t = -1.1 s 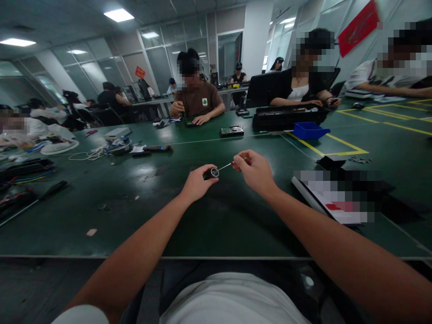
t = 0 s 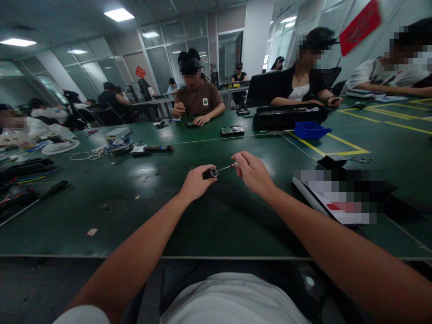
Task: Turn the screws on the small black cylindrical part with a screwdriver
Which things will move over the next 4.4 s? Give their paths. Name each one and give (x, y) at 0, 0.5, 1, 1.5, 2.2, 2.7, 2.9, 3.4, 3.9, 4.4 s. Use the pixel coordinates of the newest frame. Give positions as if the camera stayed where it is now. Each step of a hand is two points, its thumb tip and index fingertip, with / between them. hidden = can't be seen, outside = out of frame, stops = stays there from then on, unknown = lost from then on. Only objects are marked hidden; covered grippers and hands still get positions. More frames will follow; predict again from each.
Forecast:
small red-handled screwdriver: (232, 166) (231, 168) (231, 167) (235, 164) (232, 163) (231, 166) (232, 166) (232, 166) (235, 163) (237, 159)
left hand: (215, 180)/(216, 168) (215, 180)/(216, 168) (215, 180)/(217, 169) (217, 179)/(220, 167) (217, 178)/(218, 166) (217, 179)/(219, 167) (217, 181)/(219, 168) (217, 179)/(218, 167) (216, 175)/(219, 164) (210, 172)/(212, 163)
right hand: (237, 157)/(231, 161) (235, 158)/(231, 163) (235, 160)/(233, 158) (245, 152)/(242, 157) (235, 154)/(236, 162) (234, 160)/(233, 162) (235, 155)/(233, 165) (236, 157)/(232, 154) (244, 151)/(243, 157) (247, 148)/(245, 153)

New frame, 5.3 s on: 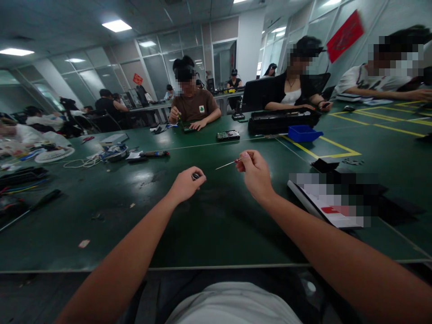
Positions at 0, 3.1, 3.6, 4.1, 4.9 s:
small black cylindrical part: (196, 176) hidden (55, 203) (78, 190) (210, 180)
right hand: (243, 152)/(240, 157) (236, 157)/(233, 161) stops

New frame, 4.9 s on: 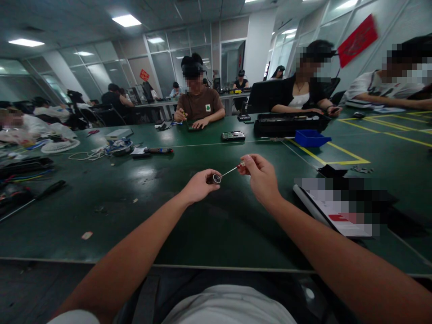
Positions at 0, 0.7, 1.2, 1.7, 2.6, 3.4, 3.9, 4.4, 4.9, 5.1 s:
left hand: (219, 188)/(221, 178) (216, 185)/(218, 173) (216, 187)/(219, 175) (217, 186)/(218, 174) (217, 185)/(218, 172) (216, 186)/(218, 174) (216, 182)/(218, 169) (218, 185)/(219, 172) stops
right hand: (244, 156)/(240, 160) (235, 161)/(238, 169) (236, 163)/(232, 171) (236, 163)/(235, 163) (235, 161)/(236, 168) (236, 165)/(231, 166) (244, 160)/(241, 166) (241, 159)/(238, 165) (235, 163)/(233, 171) (239, 163)/(232, 162)

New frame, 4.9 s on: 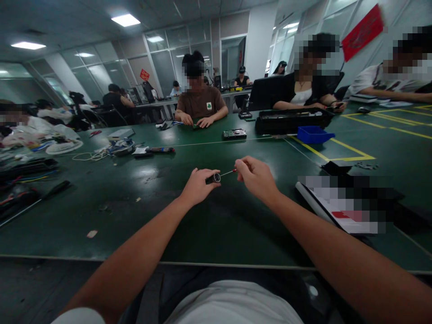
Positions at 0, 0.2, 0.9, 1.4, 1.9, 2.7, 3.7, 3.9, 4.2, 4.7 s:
right hand: (236, 161)/(234, 168) (240, 160)/(234, 160) (244, 155)/(243, 163) (240, 156)/(238, 163) (240, 158)/(235, 167) (245, 157)/(243, 162) (241, 159)/(238, 163) (239, 160)/(235, 168) (241, 161)/(235, 161) (244, 156)/(242, 163)

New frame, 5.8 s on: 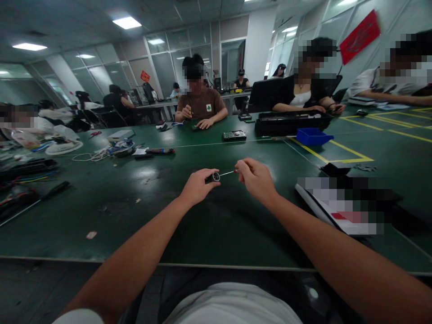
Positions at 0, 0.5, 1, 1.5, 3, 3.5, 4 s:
small red-handled screwdriver: (233, 172) (232, 172) (237, 170) (235, 169) (235, 171) (236, 172) (241, 165)
left hand: (219, 184)/(220, 171) (218, 184)/(220, 173) (219, 183)/(221, 170) (219, 184)/(223, 172) (221, 189)/(224, 177) (220, 188)/(223, 176) (227, 189)/(222, 182)
right hand: (238, 162)/(235, 169) (239, 163)/(233, 162) (246, 158)/(244, 163) (243, 157)/(240, 163) (238, 161)/(238, 166) (241, 160)/(240, 166) (250, 156)/(247, 159)

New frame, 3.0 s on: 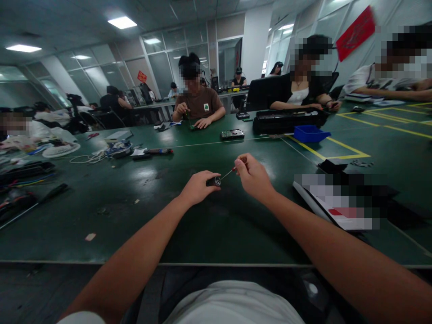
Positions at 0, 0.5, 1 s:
small red-handled screwdriver: (233, 170) (234, 170) (238, 163)
right hand: (236, 160)/(235, 165) (238, 158)/(238, 164) (247, 154)/(244, 158)

